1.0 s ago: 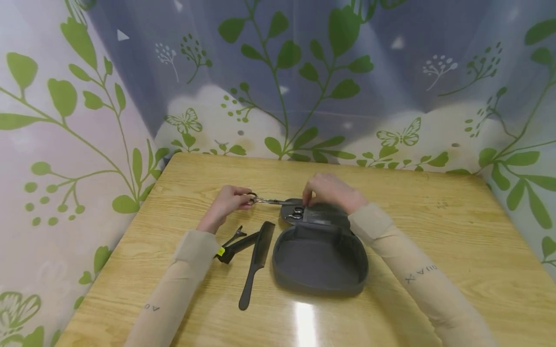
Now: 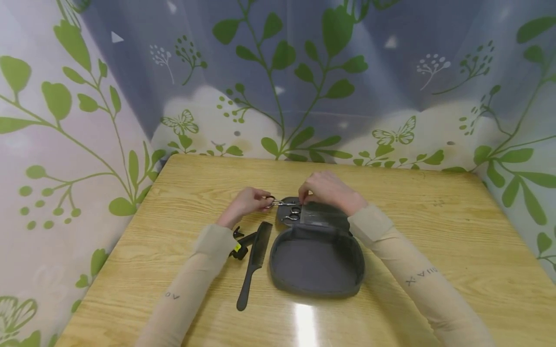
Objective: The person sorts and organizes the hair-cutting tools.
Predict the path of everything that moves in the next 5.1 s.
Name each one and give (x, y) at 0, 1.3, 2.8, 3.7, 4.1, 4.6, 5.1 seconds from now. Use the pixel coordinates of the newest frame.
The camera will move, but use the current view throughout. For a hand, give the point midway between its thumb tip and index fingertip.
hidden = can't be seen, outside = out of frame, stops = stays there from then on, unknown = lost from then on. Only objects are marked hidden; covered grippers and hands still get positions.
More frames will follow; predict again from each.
silver hair-cutting scissors: (286, 203) (294, 202) (296, 205) (303, 207) stops
left hand: (272, 196) (287, 200) (290, 201) (282, 190) (260, 201) (252, 245) (259, 254)
right hand: (302, 202) (301, 201) (301, 202) (315, 197) (341, 203) (348, 237) (350, 245)

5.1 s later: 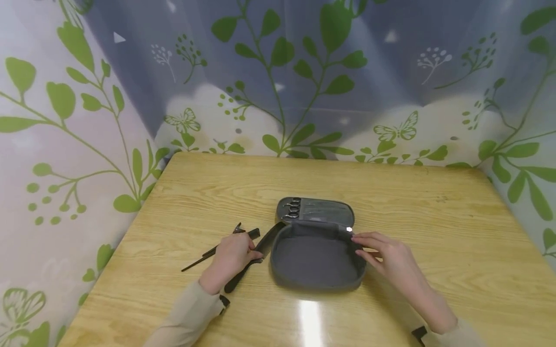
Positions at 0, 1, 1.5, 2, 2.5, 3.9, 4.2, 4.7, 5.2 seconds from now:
black wide comb with handle: (260, 251) (246, 239) (261, 227) (309, 240) (327, 231) (319, 255) (318, 255) (321, 250) (320, 257)
left hand: (260, 250) (248, 239) (266, 227) (307, 240) (285, 224) (280, 236) (287, 229) (316, 247) (315, 249)
right hand: (350, 242) (351, 242) (346, 227) (336, 220) (358, 212) (346, 235) (349, 233) (350, 232) (356, 234)

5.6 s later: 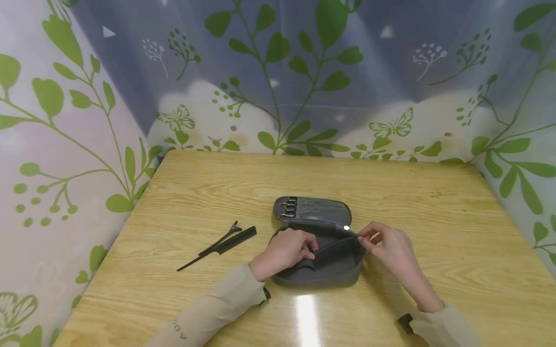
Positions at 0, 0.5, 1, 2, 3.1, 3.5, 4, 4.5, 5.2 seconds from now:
black hair clip: (223, 238) (223, 238) (223, 238) (227, 234) (276, 216) (310, 241) (310, 246) (305, 239) (299, 243)
left hand: (314, 250) (314, 250) (313, 246) (227, 234) (276, 216) (307, 237) (307, 242) (286, 226) (278, 230)
right hand: (355, 235) (355, 236) (354, 235) (352, 233) (336, 221) (318, 234) (316, 242) (314, 235) (305, 239)

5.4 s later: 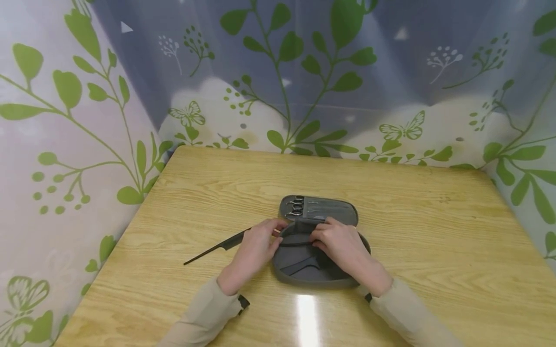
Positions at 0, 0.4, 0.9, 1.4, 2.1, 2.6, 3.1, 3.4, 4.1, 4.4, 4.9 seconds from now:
black rat-tail comb: (225, 244) (225, 244) (225, 244) (225, 244) (233, 241) (234, 243) (250, 224) (302, 228) (327, 237) (332, 242) (325, 250)
left hand: (284, 229) (285, 229) (278, 221) (238, 229) (236, 239) (235, 241) (252, 222) (294, 231) (296, 219) (280, 221) (285, 231)
right hand: (310, 239) (311, 240) (329, 232) (359, 231) (358, 233) (359, 233) (355, 222) (335, 225) (350, 223) (359, 224) (349, 236)

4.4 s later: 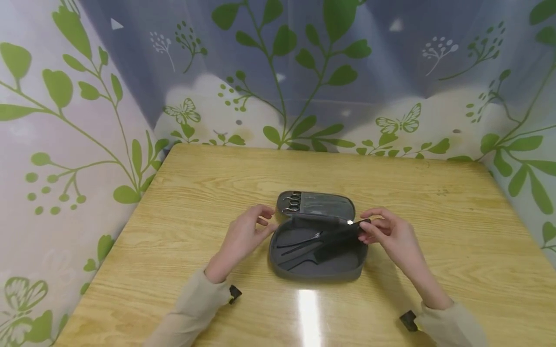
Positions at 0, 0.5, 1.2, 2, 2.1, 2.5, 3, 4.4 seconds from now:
silver hair-cutting scissors: (303, 197) (303, 197) (303, 197) (303, 197) (303, 197) (303, 197) (303, 197) (306, 172)
black rat-tail comb: (326, 238) (319, 246) (318, 247) stops
gray zippered case: (317, 236) (317, 236) (317, 236) (317, 236) (317, 236) (317, 236) (317, 237) (318, 218)
left hand: (277, 218) (282, 227) (282, 227) (283, 226) (281, 221) (280, 199) (284, 200) (290, 188)
right hand: (356, 219) (346, 231) (342, 234) (344, 229) (349, 218) (356, 200) (345, 198) (346, 169)

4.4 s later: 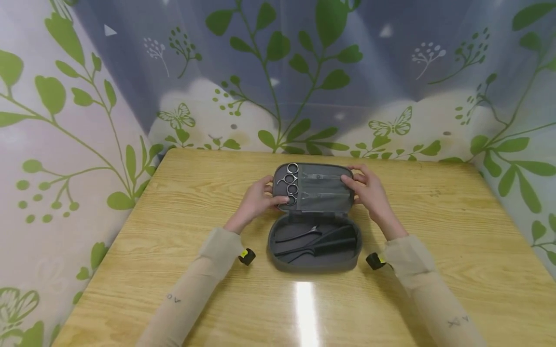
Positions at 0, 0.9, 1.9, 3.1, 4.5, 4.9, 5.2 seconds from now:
silver hair-cutting scissors: (301, 174) (296, 196) hidden hidden hidden hidden hidden
gray zippered case: (314, 221) (315, 231) (313, 240) stops
left hand: (285, 191) (285, 204) (281, 220) (319, 239) stops
right hand: (341, 171) (347, 194) (343, 245) (345, 210) (354, 220) (358, 226) (360, 230)

